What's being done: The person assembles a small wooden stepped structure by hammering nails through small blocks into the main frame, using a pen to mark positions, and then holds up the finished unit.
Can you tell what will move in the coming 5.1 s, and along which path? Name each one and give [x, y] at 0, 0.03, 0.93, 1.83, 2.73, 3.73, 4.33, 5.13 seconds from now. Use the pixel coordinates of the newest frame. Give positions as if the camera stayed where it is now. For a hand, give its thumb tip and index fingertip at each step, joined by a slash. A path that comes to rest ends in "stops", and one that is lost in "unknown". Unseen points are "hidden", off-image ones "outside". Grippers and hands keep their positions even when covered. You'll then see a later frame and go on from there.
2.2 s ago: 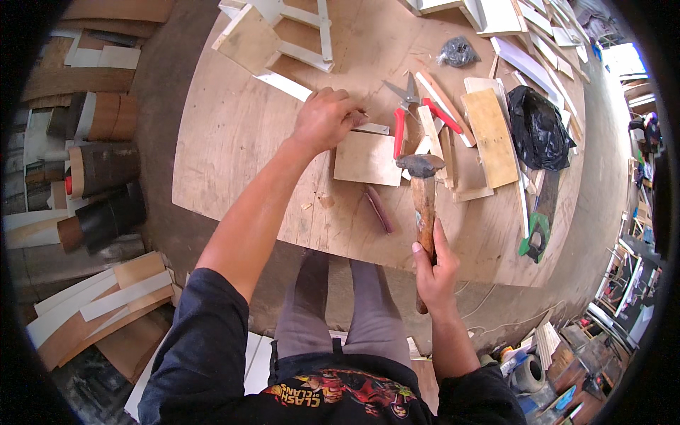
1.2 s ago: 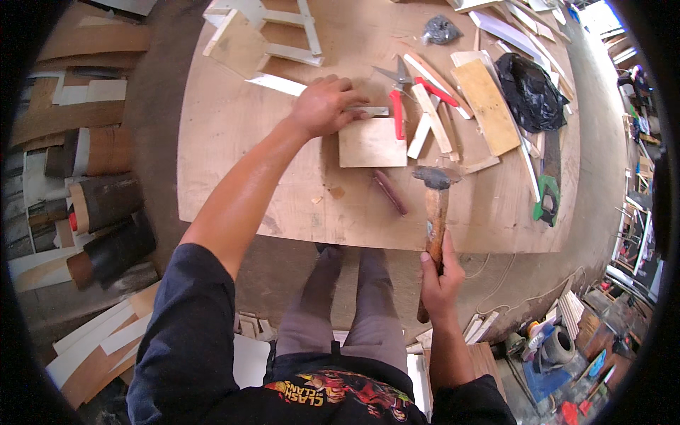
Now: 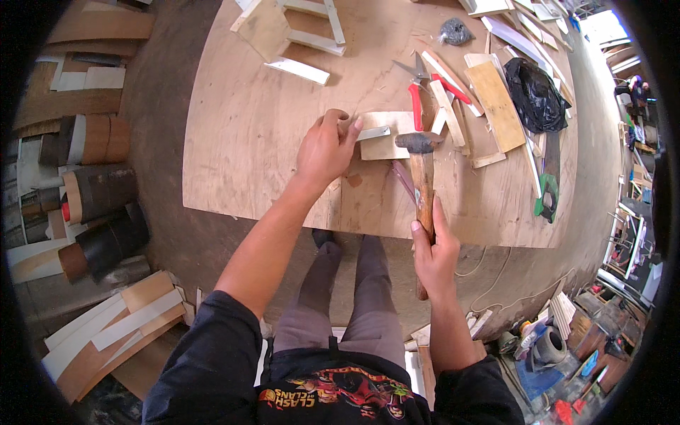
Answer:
hammer with wooden handle: [422, 185] [421, 183] [417, 166] [416, 165] [411, 167] [413, 183] [439, 177] [439, 177]
left hand: [360, 127]/[346, 119] [361, 127]/[344, 121] [376, 130]/[358, 131] [376, 130]/[358, 133] [376, 131]/[357, 134] [362, 123]/[350, 128] [432, 49]/[428, 39] [438, 51]/[437, 33]
right hand: [416, 225]/[434, 199] [415, 223]/[433, 197] [415, 204]/[434, 172] [415, 205]/[433, 173] [408, 205]/[428, 173] [422, 212]/[431, 185] [468, 78]/[467, 74] [458, 35]/[460, 37]

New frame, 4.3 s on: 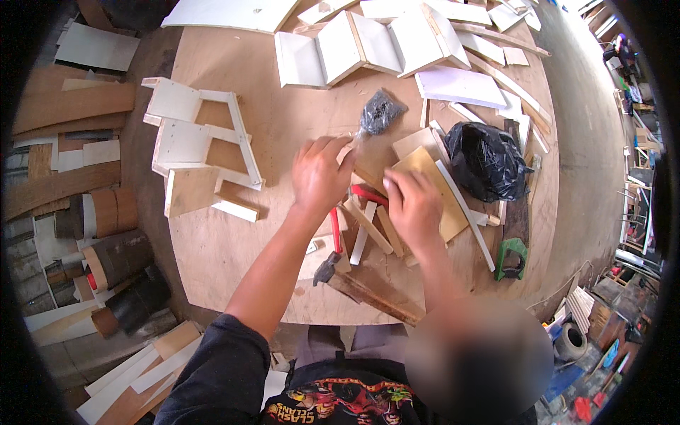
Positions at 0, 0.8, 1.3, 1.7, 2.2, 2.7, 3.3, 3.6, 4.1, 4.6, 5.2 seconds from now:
short white wooden strip: [312, 246] [312, 246] [312, 246] [312, 246] [308, 244] [276, 219] [273, 197] stops
left hand: [351, 152]/[346, 141] [365, 141]/[363, 118] [315, 171]/[326, 174] [248, 214]/[254, 220] [251, 236]/[248, 234] [252, 230]/[247, 228] [245, 232]/[247, 231] [251, 233]/[245, 233] stops
right hand: [389, 183]/[390, 177] [387, 112]/[391, 112] [326, 181]/[329, 182] [306, 252]/[299, 227] [318, 261]/[318, 249] [269, 234]/[281, 233] [267, 208]/[278, 211] [267, 207]/[277, 212] [267, 206]/[277, 209] [269, 204]/[285, 206] [268, 203]/[284, 207]

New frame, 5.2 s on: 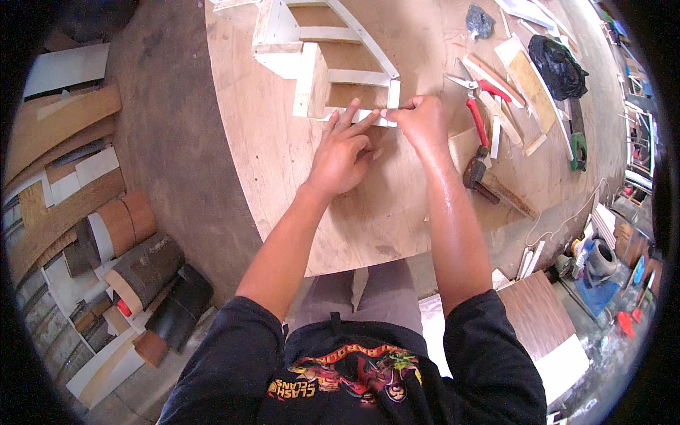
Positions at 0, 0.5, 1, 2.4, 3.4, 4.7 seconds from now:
black pen: hidden hidden hidden hidden [565, 134] [443, 114]
left hand: [371, 153]/[362, 153] [371, 153]/[361, 154] [379, 141]/[370, 142] [557, 161]/[550, 162] [571, 140]/[565, 142] [388, 137]/[380, 131]
right hand: [384, 113]/[399, 116] [384, 113]/[398, 117] [385, 115]/[395, 117] [567, 154]/[572, 155] [565, 143]/[565, 143] [413, 97]/[418, 90]

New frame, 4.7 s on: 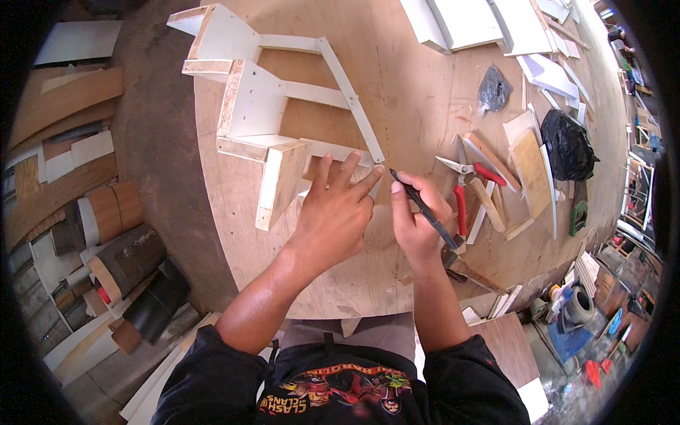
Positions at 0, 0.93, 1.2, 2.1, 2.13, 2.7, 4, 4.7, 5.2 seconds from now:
black pen: [423, 208] [399, 213] [398, 211] [418, 196] [419, 195] [416, 196] [416, 196] [448, 163] [446, 171]
left hand: [363, 217]/[357, 208] [355, 218]/[356, 204] [352, 220]/[357, 204] [351, 220]/[345, 215] [350, 220]/[345, 215] [349, 220]/[350, 216] [348, 218]/[352, 204] [351, 219]/[352, 207] [348, 215]/[345, 208]
right hand: [396, 183]/[402, 177] [375, 193]/[391, 177] [375, 192]/[392, 177] [385, 178]/[388, 173] [386, 178]/[388, 173] [385, 177]/[389, 173] [384, 175]/[387, 172] [429, 181]/[439, 192] [384, 193]/[388, 189]

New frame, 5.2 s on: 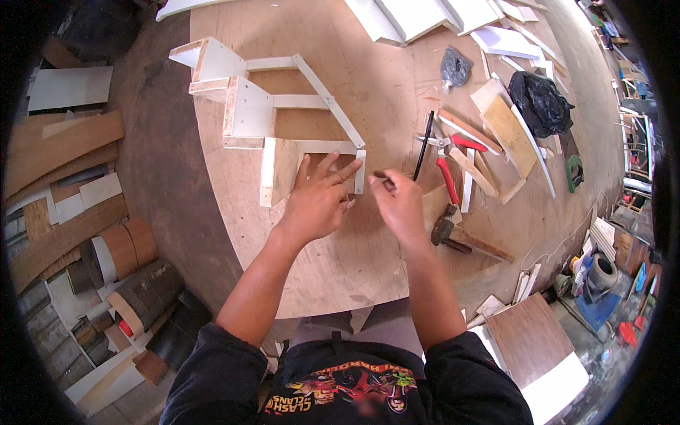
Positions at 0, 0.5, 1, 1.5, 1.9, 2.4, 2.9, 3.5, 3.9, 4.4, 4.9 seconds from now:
hammer with wooden handle: [469, 240] [469, 240] [469, 240] [469, 240] [469, 240] [469, 240] [469, 240] [469, 240] [469, 240] [462, 227] [462, 226]
short white wooden strip: [359, 172] [359, 170] [358, 167] [360, 169] [383, 178] [432, 186] [411, 208] [424, 212] stops
small metal nail: hidden hidden hidden hidden hidden hidden hidden [422, 239] [423, 237] [405, 215] [406, 213]
left hand: [344, 204]/[341, 198] [352, 204]/[345, 197] [353, 200]/[344, 195] [358, 201]/[348, 198] [368, 197]/[362, 201] [390, 208]/[388, 210] [392, 231]/[392, 232] [419, 234]/[422, 231] [422, 240]/[416, 235] [405, 221]/[400, 218] [404, 219]/[402, 215]
right hand: [373, 178]/[377, 175] [360, 175]/[363, 176] [360, 169]/[362, 171] [362, 169]/[365, 171] [384, 184]/[384, 184] [435, 191]/[436, 185] [419, 198]/[417, 197] [429, 233]/[431, 231] [425, 236]/[430, 232] [454, 228]/[456, 217] [453, 236]/[460, 216]

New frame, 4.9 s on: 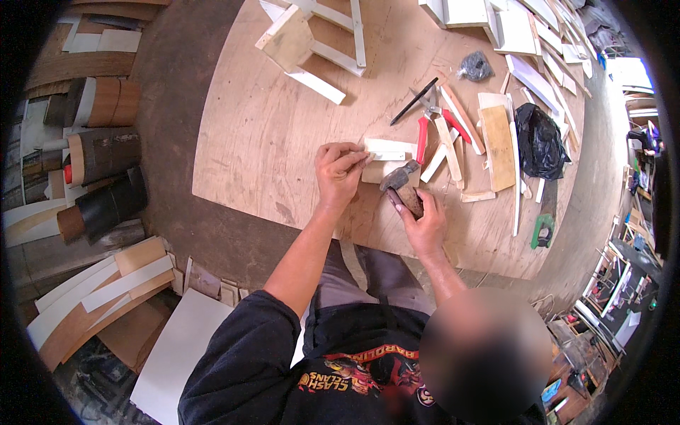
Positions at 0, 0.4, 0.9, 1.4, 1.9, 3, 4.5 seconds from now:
hammer with wooden handle: [415, 206] [416, 206] [407, 199] [406, 194] [412, 193] [409, 190] [409, 213]
right hand: [402, 207]/[418, 191] [409, 209]/[420, 190] [399, 198]/[405, 179] [394, 194]/[402, 174] [401, 192]/[406, 173] [395, 190]/[400, 172] [396, 215]/[404, 190]

